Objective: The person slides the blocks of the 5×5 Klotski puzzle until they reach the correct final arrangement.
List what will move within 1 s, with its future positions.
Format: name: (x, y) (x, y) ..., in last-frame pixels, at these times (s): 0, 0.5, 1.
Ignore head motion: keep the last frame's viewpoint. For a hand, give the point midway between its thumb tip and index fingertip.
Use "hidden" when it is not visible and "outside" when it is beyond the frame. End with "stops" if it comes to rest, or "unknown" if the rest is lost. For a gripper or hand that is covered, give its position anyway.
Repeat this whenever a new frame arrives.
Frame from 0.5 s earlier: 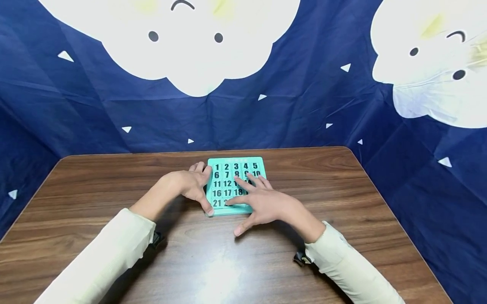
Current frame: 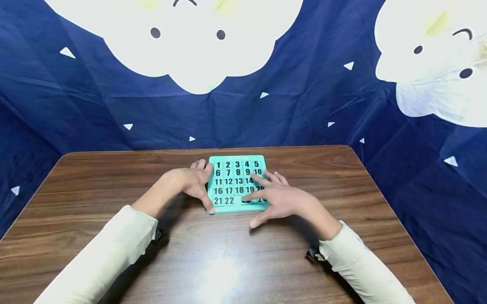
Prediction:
turquoise number 24 tile: (262, 200) (259, 198) (250, 198)
right hand: (240, 213) (253, 210) (249, 206)

